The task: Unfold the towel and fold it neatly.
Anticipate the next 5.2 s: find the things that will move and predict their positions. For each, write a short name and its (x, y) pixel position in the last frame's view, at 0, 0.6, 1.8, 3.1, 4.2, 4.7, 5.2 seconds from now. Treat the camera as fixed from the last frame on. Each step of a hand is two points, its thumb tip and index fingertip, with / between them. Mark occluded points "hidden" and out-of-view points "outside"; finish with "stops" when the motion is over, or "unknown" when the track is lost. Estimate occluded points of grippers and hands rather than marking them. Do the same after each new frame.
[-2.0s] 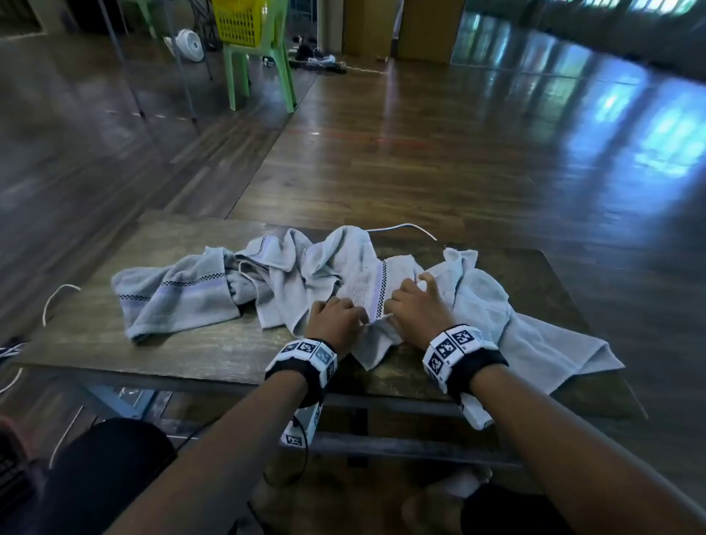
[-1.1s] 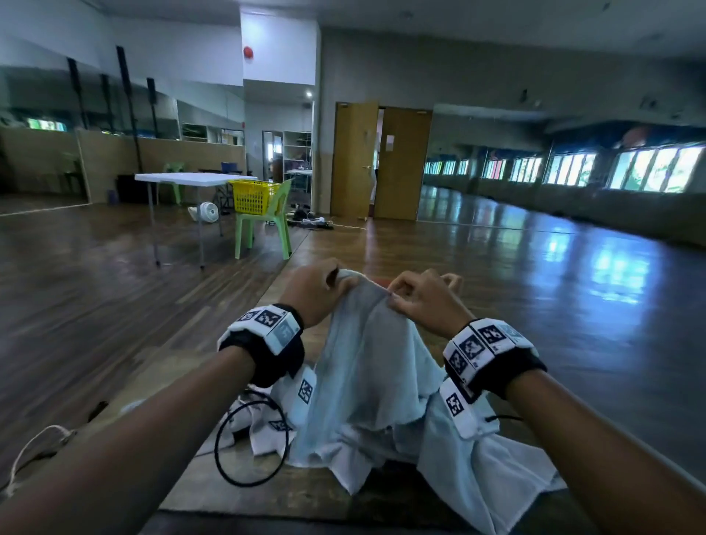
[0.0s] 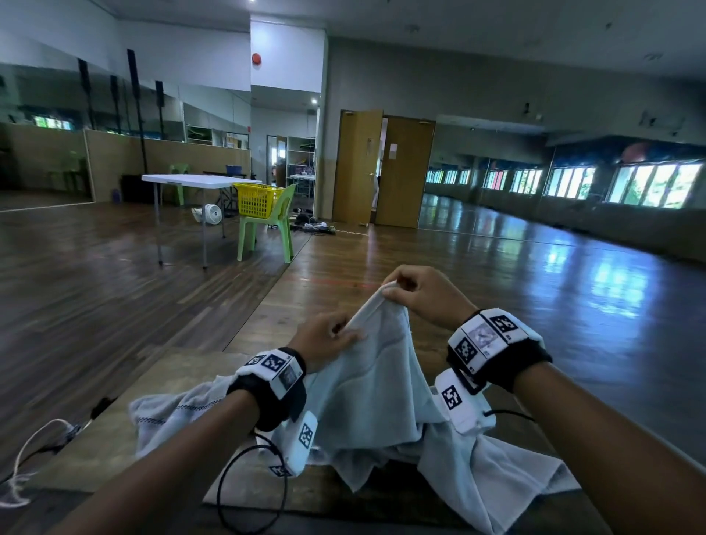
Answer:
light grey towel with checkered stripe: (373, 381) (389, 326) (353, 300) (338, 451) (337, 443) stops
left hand: (364, 331)/(349, 339) (286, 281)/(280, 287) (259, 158)/(254, 158) (272, 456)/(268, 459) (264, 483)/(269, 484) (263, 487)/(267, 487) (254, 515)/(260, 512)
right hand: (379, 289)/(381, 293) (460, 233)/(460, 233) (452, 166)/(457, 167) (396, 466)/(394, 471) (411, 497)/(408, 500) (424, 489)/(423, 487) outside/(414, 504)

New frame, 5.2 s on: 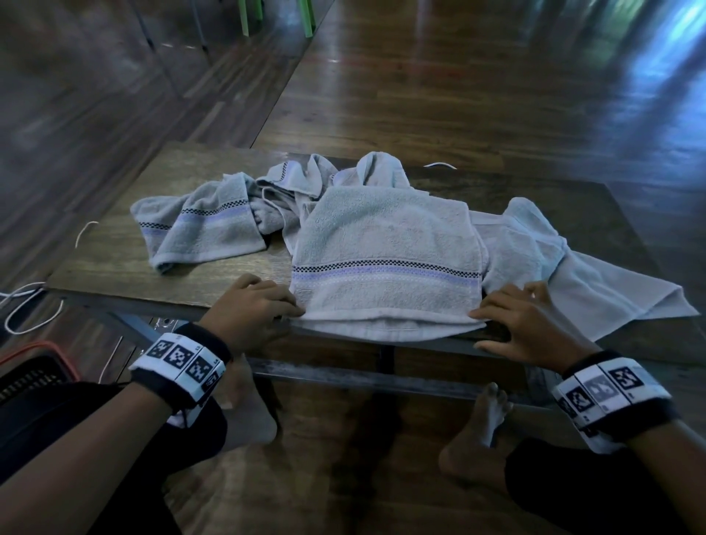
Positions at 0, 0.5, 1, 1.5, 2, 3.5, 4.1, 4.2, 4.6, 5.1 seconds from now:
light grey towel with checkered stripe: (388, 259) (389, 247) (426, 155) (415, 232) (388, 281) (384, 281) (382, 284) (381, 283) (384, 286) (377, 292)
left hand: (290, 327)/(298, 322) (295, 289)/(295, 284) (268, 97)/(270, 94) outside/(244, 16) (283, 240)/(280, 246) (281, 301)/(287, 295) (281, 318)/(285, 309) (281, 316)/(285, 305) (260, 265)/(261, 264) (288, 238)/(292, 236)
right hand: (480, 352)/(476, 322) (501, 303)/(492, 296) (619, 119)/(611, 115) (667, 62)/(668, 46) (508, 267)/(501, 261) (478, 332)/(471, 323) (485, 340)/(476, 322) (489, 337)/(478, 319) (531, 282)/(523, 275) (472, 254)/(469, 251)

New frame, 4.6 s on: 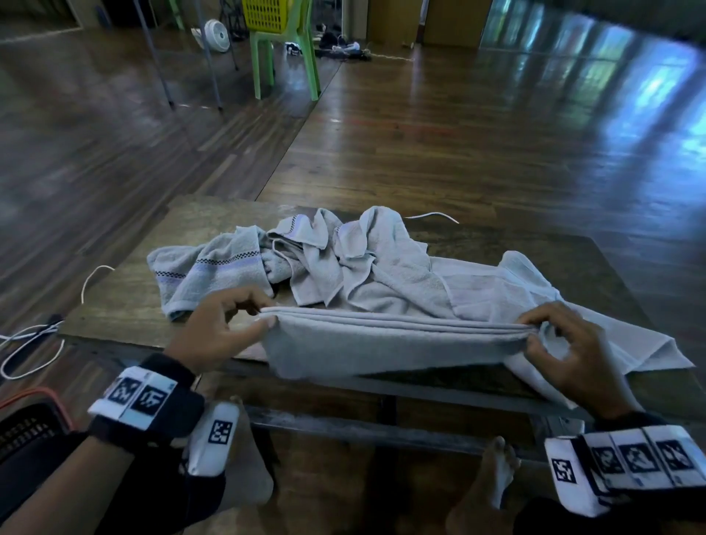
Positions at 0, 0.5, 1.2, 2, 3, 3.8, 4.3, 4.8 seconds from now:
light grey towel with checkered stripe: (388, 340) (380, 342) (383, 344) (380, 343) (361, 338) (362, 337) (353, 335) (317, 320)
left hand: (273, 319)/(273, 317) (296, 288)/(299, 287) (340, 296)/(343, 292) (363, 334)/(353, 303) (409, 361)/(401, 345) (450, 389)/(444, 377) (402, 387)/(395, 379) (282, 332)/(281, 338)
right hand: (526, 337)/(519, 330) (470, 306)/(467, 303) (427, 301)/(429, 299) (380, 343)/(387, 311) (466, 309)/(460, 309) (455, 315)/(460, 310) (439, 304)/(431, 299) (336, 263)/(330, 260)

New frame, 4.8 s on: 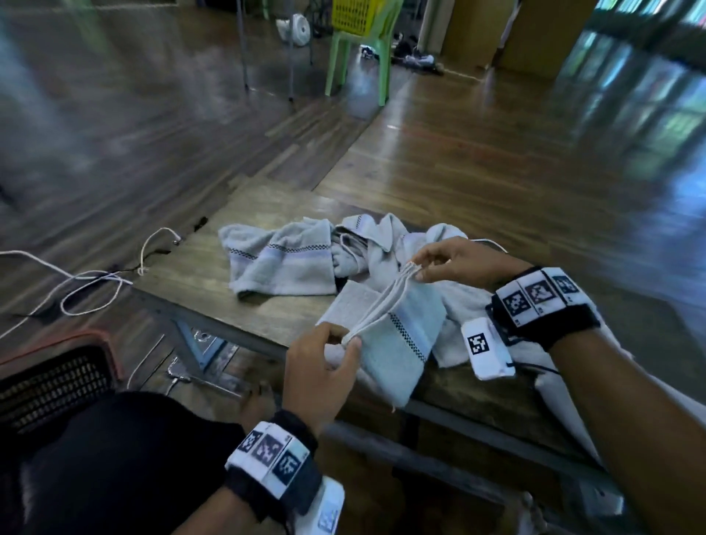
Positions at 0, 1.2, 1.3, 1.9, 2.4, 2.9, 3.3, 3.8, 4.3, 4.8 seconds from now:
light grey towel with checkered stripe: (388, 331) (360, 341) (361, 344) (420, 337) (456, 376) stops
left hand: (358, 337)/(352, 341) (315, 337)/(307, 341) (316, 340)/(308, 346) (369, 292)/(363, 279) (428, 312)/(428, 309) (443, 321)/(446, 325) (431, 323)/(431, 323) (450, 333)/(456, 315) (451, 362)/(440, 323) (418, 341)/(411, 328)
right hand: (415, 277)/(408, 272) (351, 289)/(361, 288) (351, 289)/(359, 284) (471, 309)/(468, 292) (507, 346)/(504, 339) (498, 355)/(500, 348) (498, 346)/(502, 344) (492, 350)/(492, 348) (472, 364)/(487, 336) (502, 363)/(505, 357)

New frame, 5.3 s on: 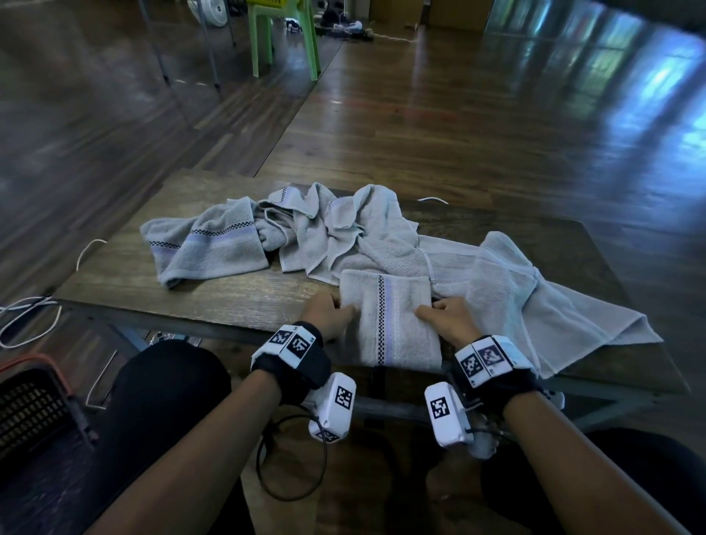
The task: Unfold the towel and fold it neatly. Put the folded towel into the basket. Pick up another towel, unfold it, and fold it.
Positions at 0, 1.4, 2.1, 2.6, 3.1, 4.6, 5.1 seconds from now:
light grey towel with checkered stripe: (388, 320) (164, 308) outside outside (10, 468) stops
left hand: (355, 307)/(346, 318) (53, 286)/(70, 269) outside outside outside outside outside
right hand: (416, 312)/(430, 325) (238, 256)/(237, 256) outside outside (41, 437)/(57, 438) (21, 462)/(28, 450) outside

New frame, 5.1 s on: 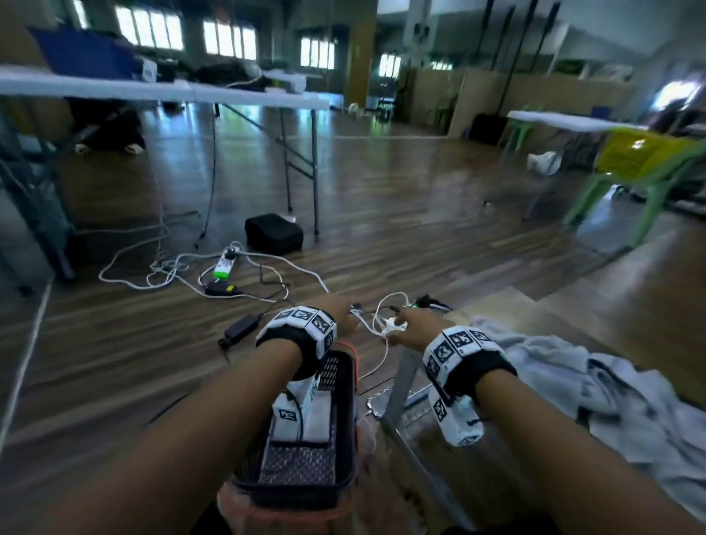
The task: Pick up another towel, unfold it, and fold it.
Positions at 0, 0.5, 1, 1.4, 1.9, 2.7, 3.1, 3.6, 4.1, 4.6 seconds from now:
light grey towel with checkered stripe: (507, 342) (507, 342) (507, 342) (529, 362) (534, 375) (630, 357) (703, 319) outside outside outside
left hand: (355, 316)/(347, 315) (533, 373)/(509, 357) (543, 405)/(535, 401) (502, 388)/(509, 383) (516, 398)/(516, 397) (622, 289)/(635, 293) (636, 182)/(627, 185) outside outside outside
right hand: (388, 335)/(396, 328) (595, 402)/(605, 389) (613, 441)/(609, 437) (568, 419)/(554, 405) (569, 436)/(568, 432) outside outside unknown

